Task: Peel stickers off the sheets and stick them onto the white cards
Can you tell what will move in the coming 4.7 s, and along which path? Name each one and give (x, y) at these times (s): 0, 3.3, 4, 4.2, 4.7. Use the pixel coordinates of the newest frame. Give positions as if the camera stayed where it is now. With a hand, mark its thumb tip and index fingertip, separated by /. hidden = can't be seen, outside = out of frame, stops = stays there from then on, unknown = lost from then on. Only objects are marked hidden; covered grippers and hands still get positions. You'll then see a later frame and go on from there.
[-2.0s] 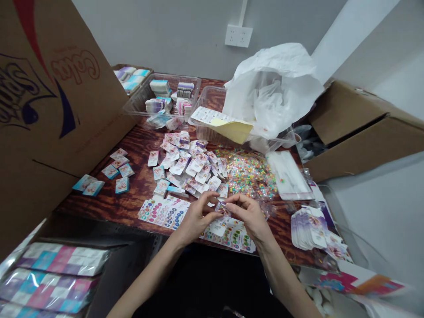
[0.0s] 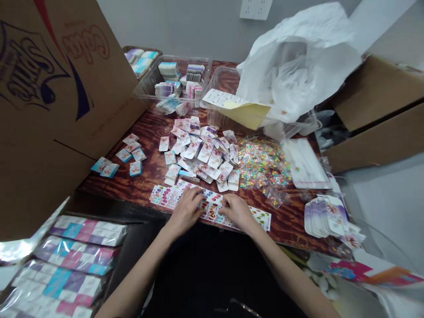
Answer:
colorful gem sticker strip: hidden (213, 179) (247, 177) (237, 179) (241, 196)
left hand: (203, 207)/(207, 200) (193, 170)/(202, 175) (231, 172)/(226, 154) (239, 187)/(241, 173) (238, 192)/(235, 195)
right hand: (220, 209)/(224, 209) (185, 127)/(180, 128) (251, 175)/(253, 182) (243, 182)/(239, 189) (246, 196)/(243, 199)

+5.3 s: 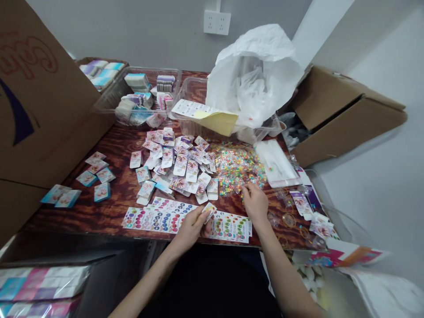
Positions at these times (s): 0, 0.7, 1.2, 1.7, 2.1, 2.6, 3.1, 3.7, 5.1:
small blue and white card box: (146, 190) (146, 190) (146, 190) (148, 186) (179, 202) (190, 195) (201, 203) (205, 206) (215, 212)
colorful gem sticker strip: (209, 211) (206, 198) (212, 202) (204, 206) (194, 200) (208, 193) (212, 200) hidden hidden
small clear packet of colorful beads: (244, 192) (242, 195) (215, 200) (206, 205) (196, 199) (210, 193) hidden hidden hidden
left hand: (212, 210)/(211, 223) (210, 198)/(207, 209) (218, 204)/(215, 215) (149, 194)/(143, 182) (178, 191)/(174, 198) (186, 191)/(185, 184) (197, 198)/(199, 195) (199, 200)/(204, 197) (213, 216)/(217, 204)
right hand: (240, 188)/(239, 192) (241, 186)/(246, 190) (215, 203)/(216, 201) (208, 204)/(213, 207) (199, 200)/(205, 204) (212, 192)/(219, 196) (210, 197)/(218, 201) (212, 203)/(216, 207) (217, 205)/(215, 206)

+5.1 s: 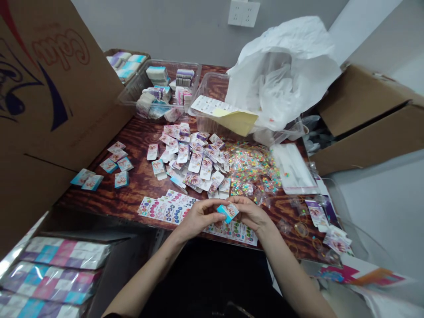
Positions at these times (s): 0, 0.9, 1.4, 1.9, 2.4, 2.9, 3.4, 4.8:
small blue and white card box: (228, 212) (221, 209) (221, 203) (221, 208) (220, 207) (220, 199) (225, 208) (228, 205)
left hand: (227, 217)/(230, 205) (223, 211)/(222, 214) (224, 210)/(225, 200) (225, 216)/(226, 210) (225, 214)/(225, 210) (224, 208)/(226, 201) (221, 199)/(222, 195) (228, 209)/(228, 198)
right hand: (230, 206)/(228, 206) (220, 213)/(218, 212) (235, 197)/(230, 197) (228, 203)/(229, 207) (228, 204)/(226, 210) (231, 205)/(226, 196) (231, 213)/(219, 208) (235, 203)/(233, 202)

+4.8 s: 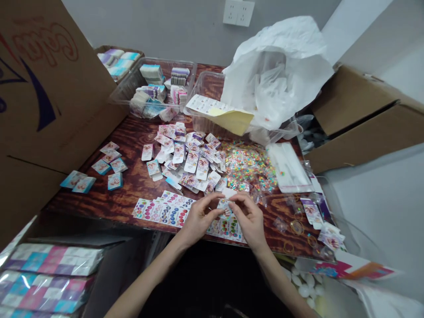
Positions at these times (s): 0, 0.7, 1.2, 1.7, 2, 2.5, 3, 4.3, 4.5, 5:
small blue and white card box: (224, 206) (225, 208) (220, 210) (130, 169) stops
colorful gem sticker strip: hidden hidden hidden (197, 216) (196, 215) (197, 198) (211, 209) (238, 224) (235, 212) (230, 215)
left hand: (224, 209)/(224, 198) (224, 213)/(221, 197) (221, 213)/(224, 204) (138, 181)/(119, 168) (172, 195)/(175, 190) (212, 222)/(210, 196) (208, 208)/(207, 201) (223, 195)/(232, 209) (209, 192)/(225, 196) (229, 218)/(229, 188)
right hand: (232, 203)/(229, 202) (229, 199)/(230, 201) (228, 207)/(222, 207) (205, 220)/(208, 215) (210, 211)/(212, 215) (220, 221)/(211, 227) (226, 218)/(223, 224) (245, 206)/(247, 214) (240, 208)/(247, 218) (236, 213)/(236, 210)

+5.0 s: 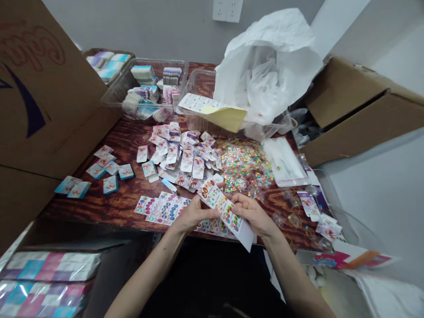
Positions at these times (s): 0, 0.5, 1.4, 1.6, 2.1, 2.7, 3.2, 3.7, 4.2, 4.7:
colorful gem sticker strip: (225, 212) (235, 206) (225, 212) (226, 228) (227, 213) (219, 199) (218, 193) (225, 198) (228, 199) (230, 189)
small clear packet of colorful beads: hidden hidden hidden hidden hidden (228, 183) (235, 188) (229, 196) (230, 196) (232, 188)
left hand: (224, 214)/(224, 186) (233, 220)/(229, 188) (217, 198)/(225, 204) (229, 212)/(233, 206) (221, 205)/(224, 204) (221, 198)/(221, 203) (221, 192)/(220, 198) (228, 197)/(226, 205) (209, 199)/(215, 191) (198, 187)/(200, 177)
right hand: (232, 209)/(232, 207) (251, 206)/(249, 210) (240, 209)/(241, 217) (231, 208)/(232, 216) (228, 212)/(230, 213) (229, 177)/(230, 180) (239, 184)/(242, 187) (235, 190)/(238, 196) (229, 195)/(236, 197) (234, 187)/(239, 188)

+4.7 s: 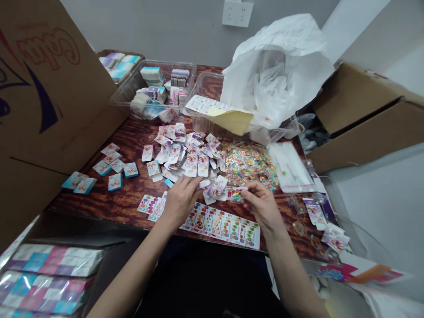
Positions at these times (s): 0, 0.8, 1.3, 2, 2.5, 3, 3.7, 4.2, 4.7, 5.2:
small purple and white card box: hidden (220, 207) (222, 207) (225, 206) (222, 201) (220, 208) (221, 214) (203, 202) (123, 187) (123, 187)
left hand: (202, 189)/(205, 179) (218, 208)/(220, 210) (222, 209)/(224, 203) (226, 210)/(226, 200) (222, 207)/(215, 191) (221, 210)/(221, 201) (222, 214)/(217, 194) (199, 200)/(199, 191) (149, 188)/(142, 176) (198, 223)/(198, 207)
right hand: (240, 191)/(244, 191) (227, 203)/(227, 207) (226, 204)/(225, 210) (230, 199)/(231, 189) (231, 198)/(233, 195) (228, 202)/(227, 199) (226, 204)/(230, 205) (222, 208)/(217, 204) (208, 218)/(211, 218) (216, 223)/(214, 220)

